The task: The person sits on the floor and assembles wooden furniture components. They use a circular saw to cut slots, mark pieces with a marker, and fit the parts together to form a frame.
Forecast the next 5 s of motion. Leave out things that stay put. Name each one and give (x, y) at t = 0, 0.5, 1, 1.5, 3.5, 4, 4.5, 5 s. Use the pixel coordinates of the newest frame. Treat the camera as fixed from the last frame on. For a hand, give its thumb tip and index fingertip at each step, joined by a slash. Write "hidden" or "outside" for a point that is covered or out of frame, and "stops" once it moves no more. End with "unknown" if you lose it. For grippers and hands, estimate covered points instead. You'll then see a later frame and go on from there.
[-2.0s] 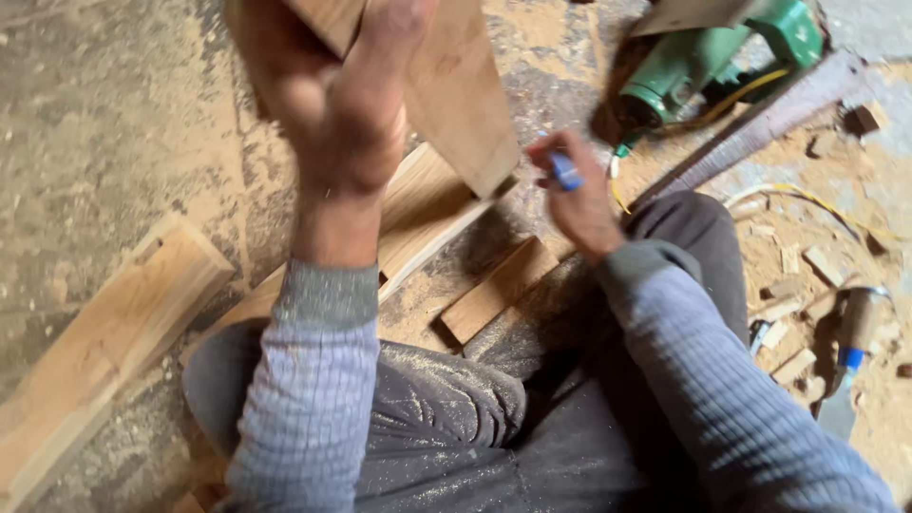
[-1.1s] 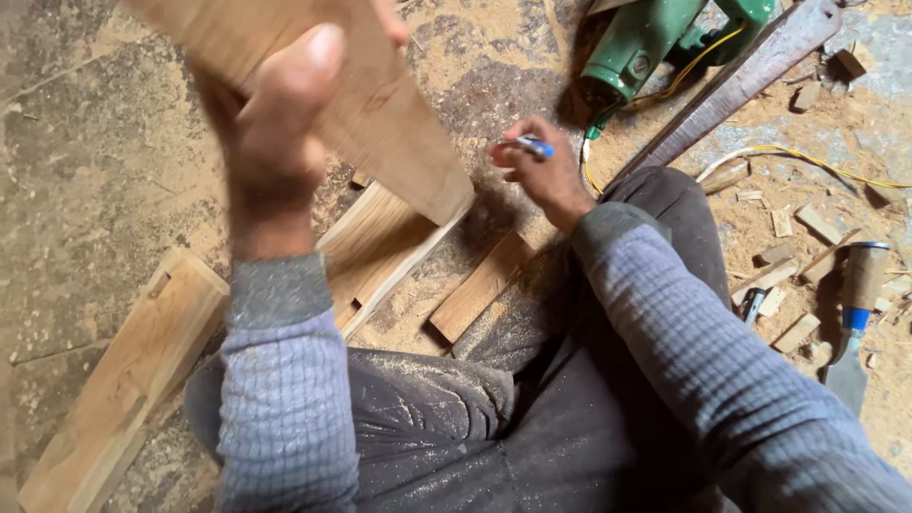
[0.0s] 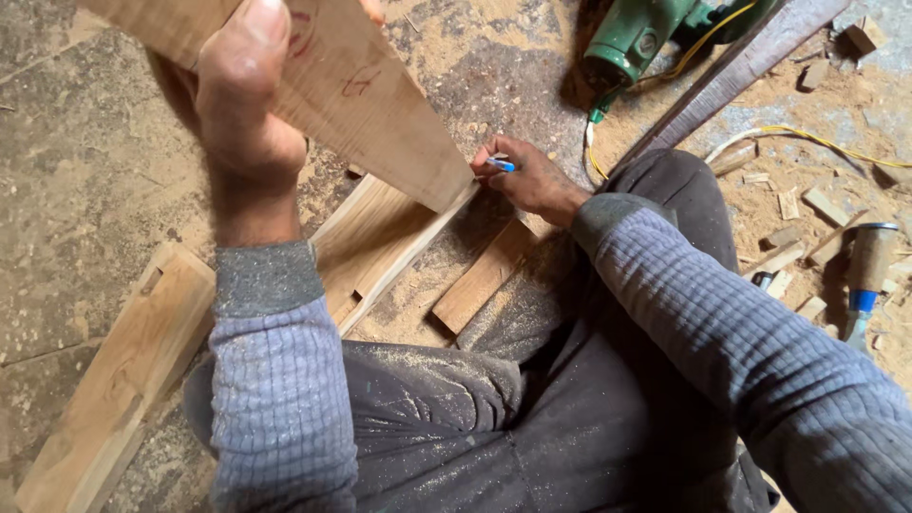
long wooden plank with tenon: (342, 78) (366, 78) (369, 87) (368, 80) hidden hidden (382, 86) (327, 57)
blue pen: (497, 164) (499, 171) (505, 170) (505, 170) (508, 188) (507, 189) (517, 183) (553, 156)
left hand: (274, 54)/(281, 51) (319, 25)/(310, 12) (328, 21)/(315, 14) (300, 22)/(286, 5) unknown
right hand: (486, 181)/(475, 171) (485, 174)/(482, 176) (490, 175)/(484, 173) (491, 179)/(485, 176) (482, 194)/(489, 195) (484, 193)/(487, 195) (497, 181)/(498, 185) (521, 154)/(517, 152)

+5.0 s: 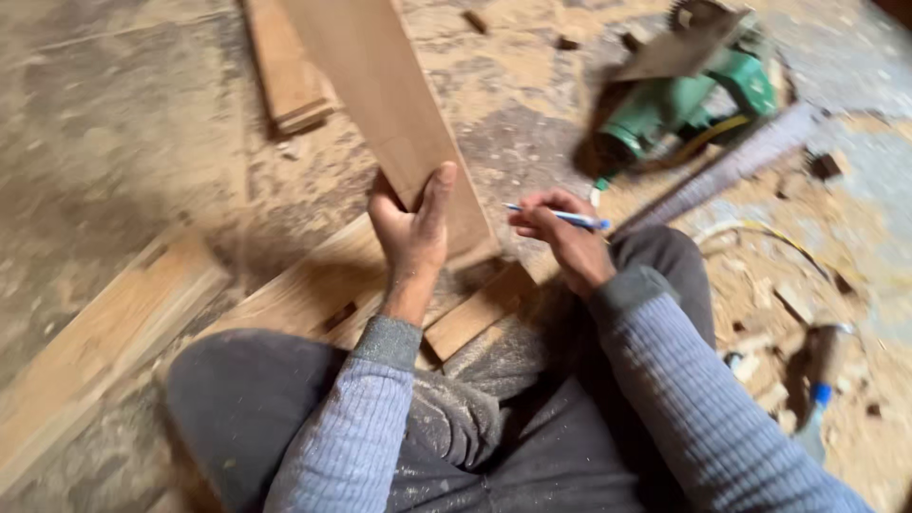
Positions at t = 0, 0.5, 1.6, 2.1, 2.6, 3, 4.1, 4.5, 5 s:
long wooden plank with tenon: (382, 93) (360, 154) (374, 162) (373, 159) (368, 149) (353, 137) (244, 267) (242, 267) (252, 264)
blue pen: (559, 215) (536, 238) (519, 264) (519, 269) (511, 252) (557, 245) (491, 203) hidden hidden
left hand: (444, 174)/(425, 160) (422, 211)/(406, 228) (426, 205)/(416, 224) (426, 207)/(414, 227) (424, 205)/(417, 223) (435, 196)/(404, 225) (475, 236)/(449, 198) (396, 249)/(367, 221) (384, 241)/(359, 211)
right hand: (530, 208)/(526, 206) (510, 249)/(500, 256) (481, 289)/(485, 289) (477, 287)/(479, 288) (473, 272)/(474, 275) (523, 237)/(510, 239) (474, 202)/(468, 176) (777, 262)/(784, 257) (833, 167)/(759, 162)

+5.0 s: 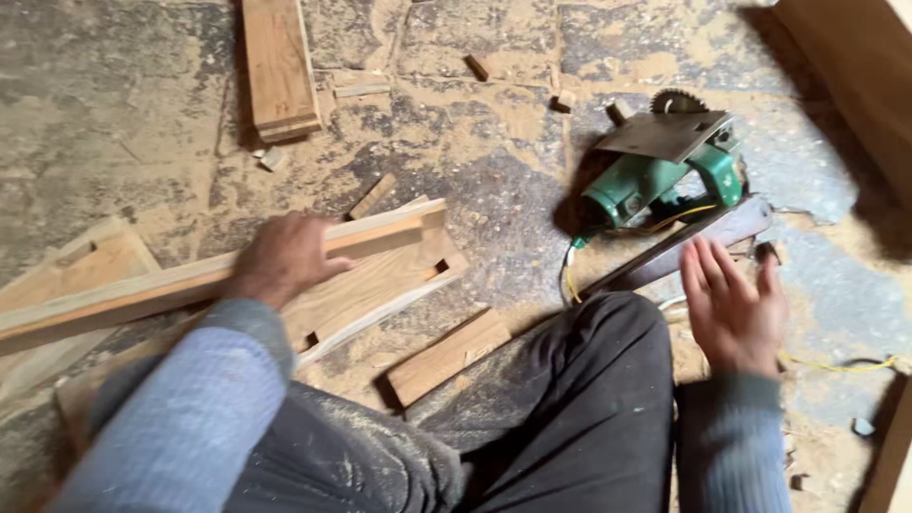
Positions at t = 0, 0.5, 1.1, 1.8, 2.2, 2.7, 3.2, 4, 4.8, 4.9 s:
long wooden plank with tenon: (200, 281) (137, 309) (156, 314) (144, 319) (142, 319) (140, 335) (144, 328) (159, 312) (185, 273) (190, 267)
green circular saw: (665, 168) (661, 154) (534, 147) (447, 214) (442, 204) (429, 192) (447, 210) (583, 174) stops
left hand: (352, 271)/(329, 236) (341, 280)/(304, 254) (343, 262)/(313, 247) (327, 256)/(318, 248) (323, 248)/(315, 243) (314, 242)/(312, 248) (318, 258)/(313, 242) (336, 273)/(304, 241) (338, 190)/(295, 204) (342, 183)/(297, 200)
right hand: (775, 260)/(712, 244) (732, 148)/(696, 145) (574, 91)/(570, 90) (461, 172)/(472, 179) (449, 166)/(458, 171) (430, 154)/(439, 158) (451, 178)/(457, 183) (650, 169)/(642, 167) (421, 299)/(449, 238) (404, 315)/(412, 256)

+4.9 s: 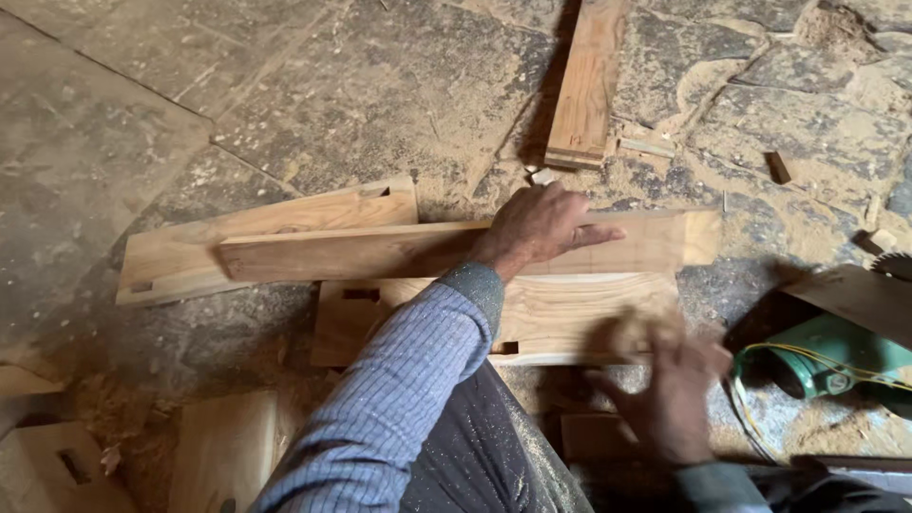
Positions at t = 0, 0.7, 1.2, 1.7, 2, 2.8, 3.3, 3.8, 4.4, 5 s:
long wooden plank with tenon: (463, 248) (412, 283) (426, 326) (421, 341) (420, 336) (471, 351) stops
wide curved board with three mortises: (502, 316) (544, 202) (542, 236) stops
short wooden block: (606, 436) (606, 436) (622, 442) (637, 383) (628, 371) (637, 396) stops
chisel with wooden handle: hidden hidden outside outside outside outside outside (729, 376) (729, 311) (846, 368)
dark wooden club mallet: (862, 472) (862, 472) (862, 472) (862, 472) (862, 472) (862, 472) (862, 472) (862, 472) outside outside
left hand: (619, 236)/(562, 230) (556, 233)/(515, 239) (587, 286)/(557, 272) (573, 300)/(534, 293) (553, 358)/(527, 316) (616, 349)/(616, 248) (674, 370)/(658, 338) (693, 284)/(668, 324) (721, 272)/(688, 286) (806, 342)/(759, 350)
right hand: (592, 373)/(628, 323) (564, 260)/(591, 208) (631, 468)/(646, 399) (635, 388)/(674, 367) (597, 407)/(646, 382) outside outside outside outside outside

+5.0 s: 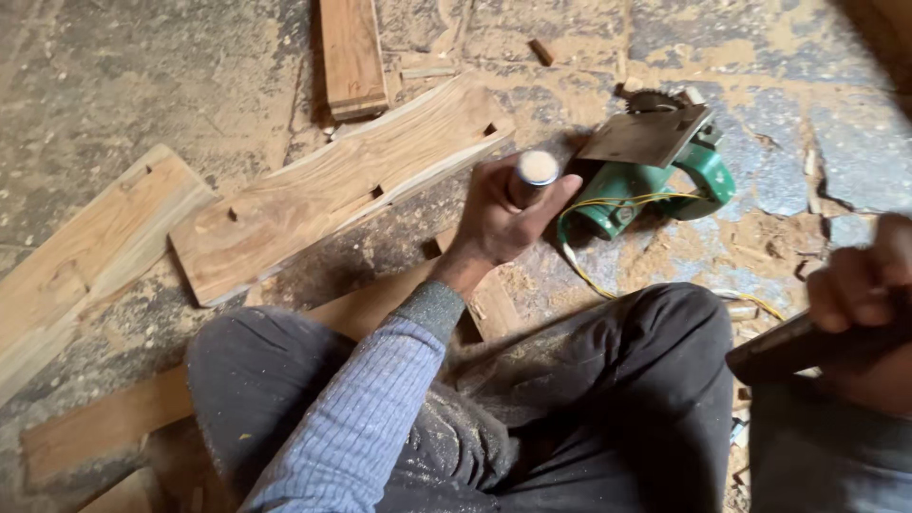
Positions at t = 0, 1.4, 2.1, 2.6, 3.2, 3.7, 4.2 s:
chisel with wooden handle: (524, 188) (478, 204) (480, 193) (475, 190) (466, 206) (450, 204) hidden
dark wooden club mallet: (826, 335) (636, 303) (612, 298) (714, 232) (813, 212) (709, 127) (546, 224)
left hand: (566, 186)/(541, 209) (527, 187)/(500, 217) (525, 184)/(502, 210) (523, 181)/(505, 211) (523, 193)/(512, 215) (505, 195)/(489, 220) (489, 203)/(488, 208)
right hand: (873, 294)/(900, 279) (633, 330)/(604, 328) (607, 339)/(582, 335) (627, 377)/(624, 348) (719, 178)/(727, 110) (636, 209)/(678, 160) (585, 226)/(576, 173)

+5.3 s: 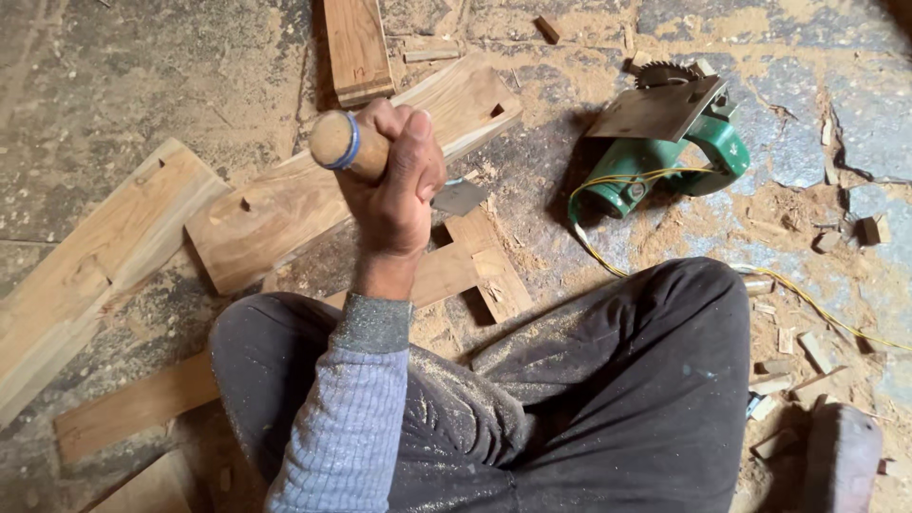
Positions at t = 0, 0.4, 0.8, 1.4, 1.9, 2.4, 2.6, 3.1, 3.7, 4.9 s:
long wooden plank with tenon: (321, 313) (321, 313) (330, 329) (282, 348) (295, 352) stops
chisel with wooden handle: (392, 164) (520, 225) (617, 277) (576, 273) (532, 242) (484, 197) (481, 171) (501, 175) (460, 200) hidden
dark wooden club mallet: (841, 463) (842, 468) (842, 468) (842, 468) (842, 468) (842, 468) (842, 468) (796, 402) (605, 125) (500, 194)
left hand: (421, 125)/(401, 160) (553, 207)/(527, 225) (496, 270)/(474, 218) (448, 291)/(412, 264) (600, 230)/(576, 221) (529, 213)/(500, 219) (529, 189)/(503, 204) (549, 175)/(529, 195) (520, 201)/(519, 206) (488, 211)/(491, 208)
right hand: (775, 459)/(816, 467) (767, 392)/(829, 373) (586, 271)/(580, 296) (575, 267)/(539, 282) (520, 299)/(531, 265) (788, 446)/(820, 446) (771, 462)/(805, 460) (801, 399)/(872, 355) (603, 292)/(619, 120) (549, 317)/(523, 181)

